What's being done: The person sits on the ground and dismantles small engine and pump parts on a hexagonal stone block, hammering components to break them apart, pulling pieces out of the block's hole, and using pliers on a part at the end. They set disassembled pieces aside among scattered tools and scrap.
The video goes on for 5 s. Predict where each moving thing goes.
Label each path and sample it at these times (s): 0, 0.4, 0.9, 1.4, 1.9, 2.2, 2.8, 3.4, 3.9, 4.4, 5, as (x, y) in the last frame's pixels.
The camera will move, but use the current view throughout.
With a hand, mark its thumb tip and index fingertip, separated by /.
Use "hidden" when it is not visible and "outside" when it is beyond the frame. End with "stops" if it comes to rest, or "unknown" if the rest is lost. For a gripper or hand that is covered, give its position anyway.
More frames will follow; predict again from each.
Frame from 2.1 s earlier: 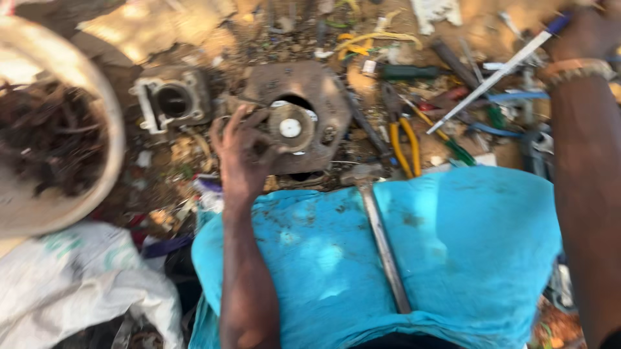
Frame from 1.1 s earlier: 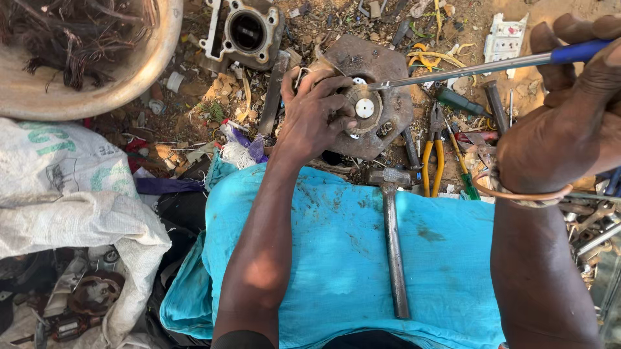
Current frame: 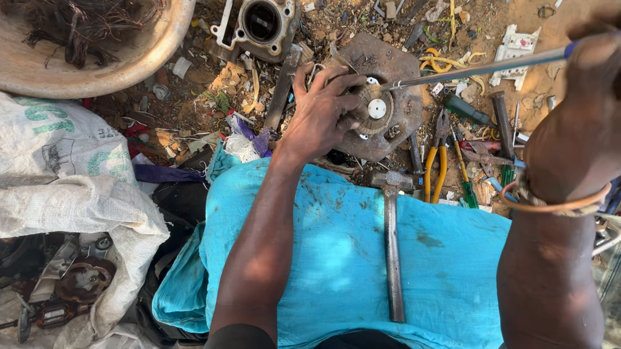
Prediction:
blue T-handle socket wrench: (529, 60) (542, 46) (565, 111) (553, 134) stops
right hand: (585, 62)/(592, 34) (457, 58)/(485, 32) (611, 87)/(594, 79) (433, 94)/(443, 103) (390, 94)/(385, 84) (398, 97)/(388, 89) (398, 100)/(387, 90) (397, 100)/(390, 91) (403, 91)/(399, 91) (391, 97)/(391, 87) (386, 96)/(386, 84)

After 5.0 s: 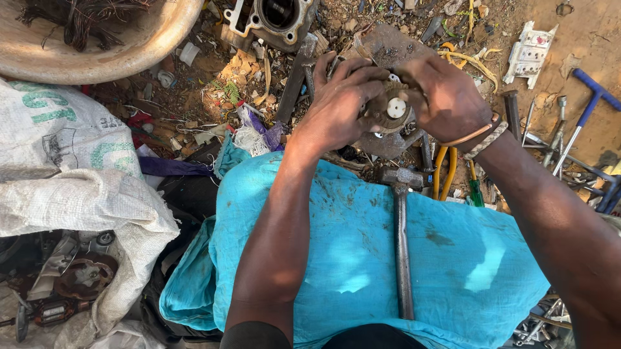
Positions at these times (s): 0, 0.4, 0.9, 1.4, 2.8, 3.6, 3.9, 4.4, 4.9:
small round metal pump body: (393, 108) (394, 107) (394, 108) (393, 107) (367, 125) (415, 92) (409, 96) (419, 93) (435, 94)
rusty bent metal bracket: hidden hidden hidden hidden (358, 54) (355, 68) (355, 70) (364, 75) (386, 81)
left hand: (374, 130)/(373, 116) (374, 129)/(380, 113) (377, 125)/(378, 114) (374, 129)/(381, 111) (382, 49)/(358, 21) (349, 88)/(340, 58) (352, 91)/(339, 61) (361, 86)/(349, 60) (384, 104)/(380, 75)
right hand: (403, 92)/(403, 79) (403, 87)/(409, 89) (400, 87)/(411, 84) (403, 96)/(408, 87) (430, 209)/(410, 178) (389, 145)/(397, 131) (387, 151)/(388, 140) (354, 157)/(409, 102) (366, 150)/(425, 102)

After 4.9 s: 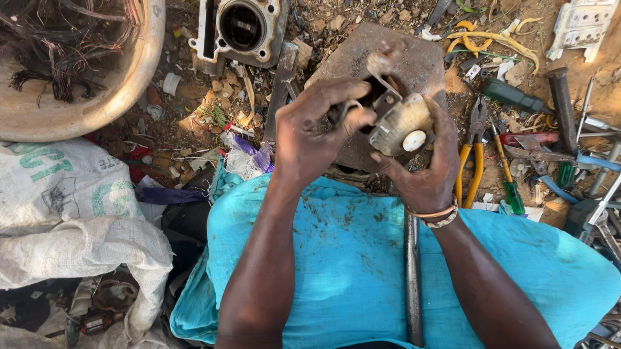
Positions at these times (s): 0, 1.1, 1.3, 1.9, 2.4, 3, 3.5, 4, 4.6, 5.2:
small round metal pump body: (403, 127) (410, 158) (388, 128) (399, 124) hidden hidden (411, 121) (390, 131) (403, 122) (404, 118)
rusty bent metal bracket: (379, 85) hidden hidden hidden hidden hidden hidden (389, 83) (402, 78) (400, 78)
left hand: (372, 117)/(365, 85) (410, 131)/(389, 116) (395, 95)/(370, 103) (396, 75)/(373, 86) (390, 20)/(379, 14) (389, 9)/(374, 6) (412, 10)/(397, 7) (379, 108)/(390, 73) (377, 90)/(389, 69) (378, 96)/(383, 64)
right hand: (370, 158)/(433, 102) (418, 128)/(414, 107) (398, 89)/(405, 101) (397, 84)/(403, 58) (376, 88)/(390, 48) (372, 90)/(379, 61) (395, 73)/(392, 56) (420, 66)/(418, 57) (318, 347)/(297, 333) (412, 243)/(406, 239)

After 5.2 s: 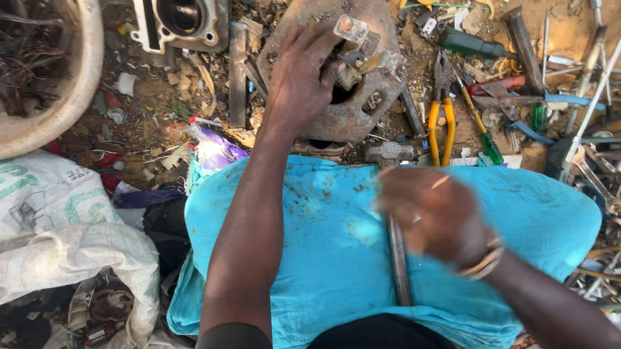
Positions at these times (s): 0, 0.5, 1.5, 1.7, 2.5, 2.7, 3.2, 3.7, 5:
blue T-handle socket wrench: (611, 66) (587, 111) outside outside outside outside outside outside outside
small round metal pump body: (348, 73) (349, 72) (358, 68) (361, 69) (362, 67) (363, 68) (361, 65) (365, 64) (361, 69)
rusty bent metal bracket: (357, 44) (360, 38) (347, 40) (349, 40) (350, 39) (350, 39) (346, 37) (351, 36) (353, 40)
left hand: (339, 66)/(337, 32) (341, 62)/(345, 30) (359, 51)/(363, 25) (357, 51)/(362, 25) (355, 51)/(361, 23) (357, 50)/(358, 20) (360, 54)/(360, 17) (359, 55)/(358, 20) (362, 67)/(364, 27)
right hand: (393, 207)/(385, 203) (564, 56)/(568, 54) (506, 2)/outside (476, 9)/outside (488, 2)/outside outside outside outside outside

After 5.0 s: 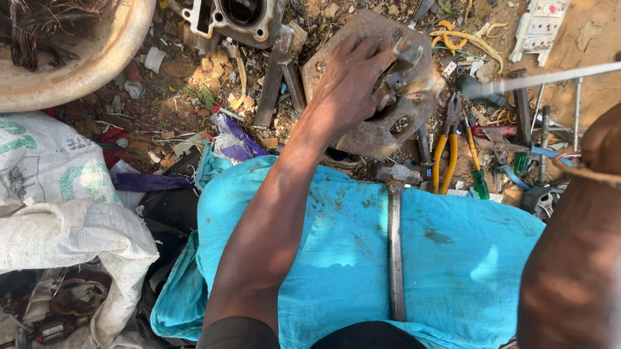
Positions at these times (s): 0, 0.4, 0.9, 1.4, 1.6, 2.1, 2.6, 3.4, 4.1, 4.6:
blue T-handle socket wrench: (587, 71) (558, 103) (502, 122) stops
metal-handled hammer: (395, 237) (395, 237) (395, 237) (395, 237) (395, 237) (393, 207) (416, 226) (551, 186) (422, 167) (550, 188)
small round metal pump body: (384, 93) (381, 95) (382, 87) (370, 105) (345, 92) (318, 94) (309, 93) (324, 96) (328, 96) (333, 96)
rusty bent metal bracket: (408, 67) (400, 85) (419, 81) (433, 192) (376, 180) stops
left hand: (386, 91)/(396, 56) (389, 98)/(393, 68) (399, 96)/(402, 45) (388, 101)/(383, 63) (367, 102)/(335, 52) (331, 130)/(308, 60) (325, 124)/(284, 59) (331, 128)/(304, 63) (329, 129)/(307, 67) (335, 130)/(310, 65)
right hand: (589, 58)/(594, 41) (562, 89)/(582, 60) (395, 90)/(412, 67) (412, 176)/(419, 176) (399, 195)/(411, 176) (383, 195)/(397, 172) (407, 233)/(420, 198) (479, 203)/(545, 161) (403, 176)/(435, 139) (459, 196)/(518, 150)

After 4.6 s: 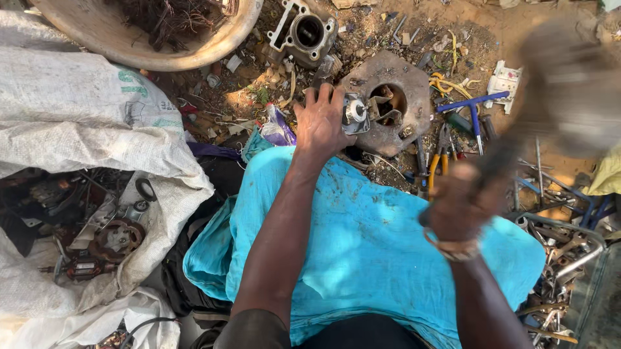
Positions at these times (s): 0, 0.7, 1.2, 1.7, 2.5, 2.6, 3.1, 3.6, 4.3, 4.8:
metal-handled hammer: (509, 141) (399, 152) (535, 170) (467, 168) (429, 216) stops
small round metal pump body: (354, 113) (360, 116) (359, 115) (347, 112) (324, 86) (325, 87) (326, 83) (332, 75) (328, 72) (326, 76)
rusty bent metal bracket: (385, 106) (385, 106) (385, 106) (385, 106) (386, 103) (384, 103) (386, 113) (381, 110) (403, 95) (143, 245)
left hand: (352, 141)/(340, 88) (368, 144)/(345, 71) (373, 148)/(348, 72) (352, 138)/(345, 88) (331, 90)/(314, 76) (332, 89)/(315, 75) (332, 86)/(316, 76) (343, 77)/(325, 69) (341, 70)/(323, 65) (336, 58)/(315, 67)
right hand: (452, 162)/(490, 130) (388, 163)/(397, 135) (489, 157)/(506, 147) (457, 183)/(444, 183) (389, 112)/(398, 109) (386, 103)/(392, 99) (380, 128)/(394, 110) (377, 122)/(377, 118) (405, 112)/(411, 94) (128, 259)/(144, 238)

